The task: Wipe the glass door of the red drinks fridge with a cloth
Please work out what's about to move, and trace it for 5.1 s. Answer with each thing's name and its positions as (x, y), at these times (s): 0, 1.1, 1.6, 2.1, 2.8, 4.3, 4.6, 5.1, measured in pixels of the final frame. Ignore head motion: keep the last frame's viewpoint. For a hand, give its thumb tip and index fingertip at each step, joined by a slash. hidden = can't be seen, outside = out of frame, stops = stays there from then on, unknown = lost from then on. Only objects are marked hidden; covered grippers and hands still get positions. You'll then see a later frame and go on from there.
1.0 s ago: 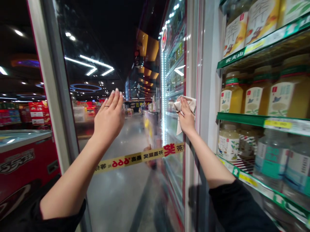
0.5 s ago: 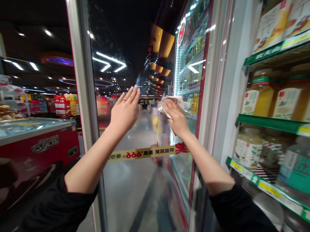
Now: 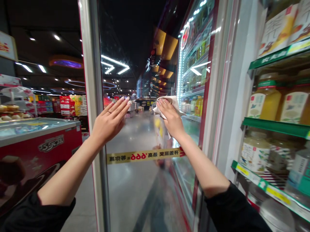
white cloth: (168, 106) (148, 102) (128, 100) (118, 98) (126, 103) (133, 119) (124, 126) (145, 123)
left hand: (123, 116)/(132, 102) (109, 114)/(110, 94) (98, 118)/(95, 99) (98, 118)/(93, 99) (97, 120)/(93, 102) (98, 117)/(99, 101) stops
right hand: (168, 116)/(155, 101) (150, 111)/(133, 99) (132, 108)/(113, 100) (121, 106)/(100, 97) (128, 112)/(107, 101) (135, 126)/(119, 114) (130, 131)/(112, 122) (150, 129)/(135, 118)

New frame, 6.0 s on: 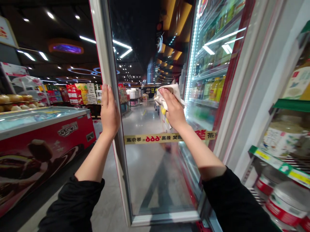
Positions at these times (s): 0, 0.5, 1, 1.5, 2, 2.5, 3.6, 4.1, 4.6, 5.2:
white cloth: (169, 96) (181, 98) (198, 101) (201, 100) (209, 101) (217, 105) (225, 109) (224, 111) (219, 117) (206, 125)
glass fridge door with yellow sticker strip: (166, 103) (167, 101) (165, 102) (164, 102) (166, 101) (168, 102) (172, 103) (173, 104) (172, 103) (168, 104)
left hand: (114, 101)/(111, 85) (133, 117)/(141, 104) (139, 121)/(150, 110) (140, 121)/(151, 109) (142, 122)/(150, 107) (142, 122)/(151, 107) (175, 121)/(180, 102) (174, 121)/(178, 102) (171, 119)/(174, 103) (168, 119)/(174, 102)
right hand: (171, 106)/(159, 89) (182, 108)/(174, 88) (192, 109)/(192, 89) (196, 110)/(195, 90) (201, 110)/(204, 90) (209, 112)/(213, 91) (217, 116)/(228, 94) (215, 120)/(227, 98) (211, 125)/(217, 106) (202, 129)/(203, 112)

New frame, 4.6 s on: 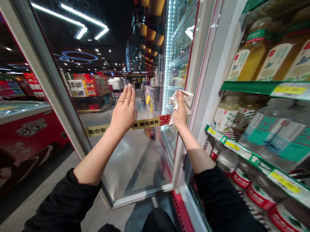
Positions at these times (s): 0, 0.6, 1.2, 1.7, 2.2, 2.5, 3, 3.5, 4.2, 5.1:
white cloth: (181, 102) (171, 110) (164, 114) (154, 113) (146, 114) (139, 104) (135, 108) (132, 108) (104, 116) (83, 94)
glass fridge door with yellow sticker strip: (133, 89) (129, 91) (129, 91) (131, 90) (127, 90) (126, 89) (122, 91) (118, 92) (115, 90) (117, 88)
left hand: (134, 107)/(135, 89) (131, 107)/(136, 89) (128, 106)/(136, 89) (125, 106)/(135, 91) (91, 123)/(104, 112) (88, 125)/(102, 115) (85, 124)/(93, 112) (72, 125)/(68, 111) (67, 128)/(52, 113) (67, 130)/(55, 115)
right hand: (177, 110)/(178, 91) (169, 115)/(167, 98) (164, 119)/(157, 105) (155, 119)/(145, 105) (149, 122)/(137, 106) (142, 114)/(129, 96) (139, 118)/(124, 102) (135, 119)/(118, 104) (114, 123)/(87, 111) (93, 105)/(63, 86)

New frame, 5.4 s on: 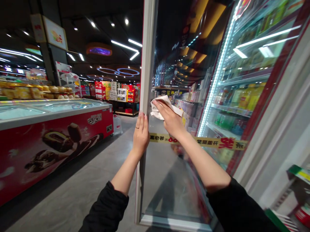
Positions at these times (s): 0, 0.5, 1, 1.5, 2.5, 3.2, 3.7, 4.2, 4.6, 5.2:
white cloth: (164, 108) (167, 105) (164, 116) (163, 122) (167, 133) (161, 133) (170, 128) (165, 135) (173, 139) (187, 134)
glass fridge door with yellow sticker strip: (198, 103) (198, 103) (196, 106) (194, 108) (189, 119) (190, 120) (192, 120) (191, 123) (192, 120) (197, 114)
left hand: (141, 129)/(146, 117) (141, 130)/(147, 117) (141, 142)/(145, 132) (142, 157)/(146, 144) (141, 152)/(146, 140) (141, 153)/(147, 141) (140, 154)/(147, 143) (141, 156)/(147, 145) (141, 155)/(148, 144) (152, 148)/(159, 140)
right hand: (167, 114)/(153, 97) (171, 112)/(154, 96) (167, 123)/(151, 108) (167, 127)/(151, 114) (168, 138)/(156, 125) (162, 139)/(150, 127) (169, 136)/(160, 120) (166, 143)/(155, 129) (172, 143)/(162, 129) (187, 141)/(179, 127)

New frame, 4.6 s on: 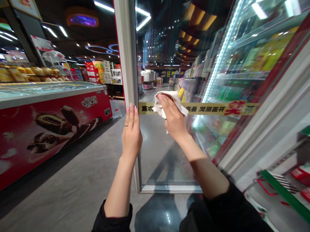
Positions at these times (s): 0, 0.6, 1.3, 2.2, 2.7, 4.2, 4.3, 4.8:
white cloth: (169, 104) (186, 98) (182, 109) (192, 97) (198, 96) (215, 101) (217, 95) (233, 99)
glass fridge door with yellow sticker strip: (193, 72) (199, 66) (198, 66) (196, 68) stops
left hand: (132, 125)/(137, 109) (144, 118)/(150, 104) (150, 118)/(149, 99) (149, 112)/(146, 95) (154, 109)/(152, 93) (167, 97)/(163, 81) stops
right hand: (168, 111)/(154, 93) (185, 108)/(176, 88) (187, 116)/(172, 100) (194, 108)/(183, 89) (200, 108)/(190, 88) (215, 112)/(205, 91) (217, 107)/(207, 85) (226, 109)/(223, 87)

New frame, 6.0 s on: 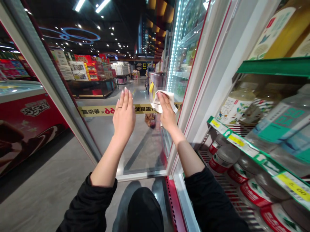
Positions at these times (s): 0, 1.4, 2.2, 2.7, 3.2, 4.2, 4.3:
white cloth: (164, 102) (168, 111) (180, 111) (172, 109) (161, 104) (147, 106) (135, 105)
glass fridge door with yellow sticker strip: (130, 73) (129, 80) (129, 83) (128, 83) (125, 77) (116, 76) (117, 74)
left hand: (132, 108)/(132, 90) (130, 108)/(131, 90) (135, 109)/(132, 89) (127, 108)/(132, 91) (125, 110)/(133, 92) (76, 115)/(79, 98) (75, 117)/(81, 100)
right hand: (166, 110)/(159, 92) (167, 117)/(164, 101) (174, 113)/(180, 100) (166, 114)/(165, 99) (157, 112)/(153, 94) (143, 114)/(137, 95) (136, 114)/(126, 96)

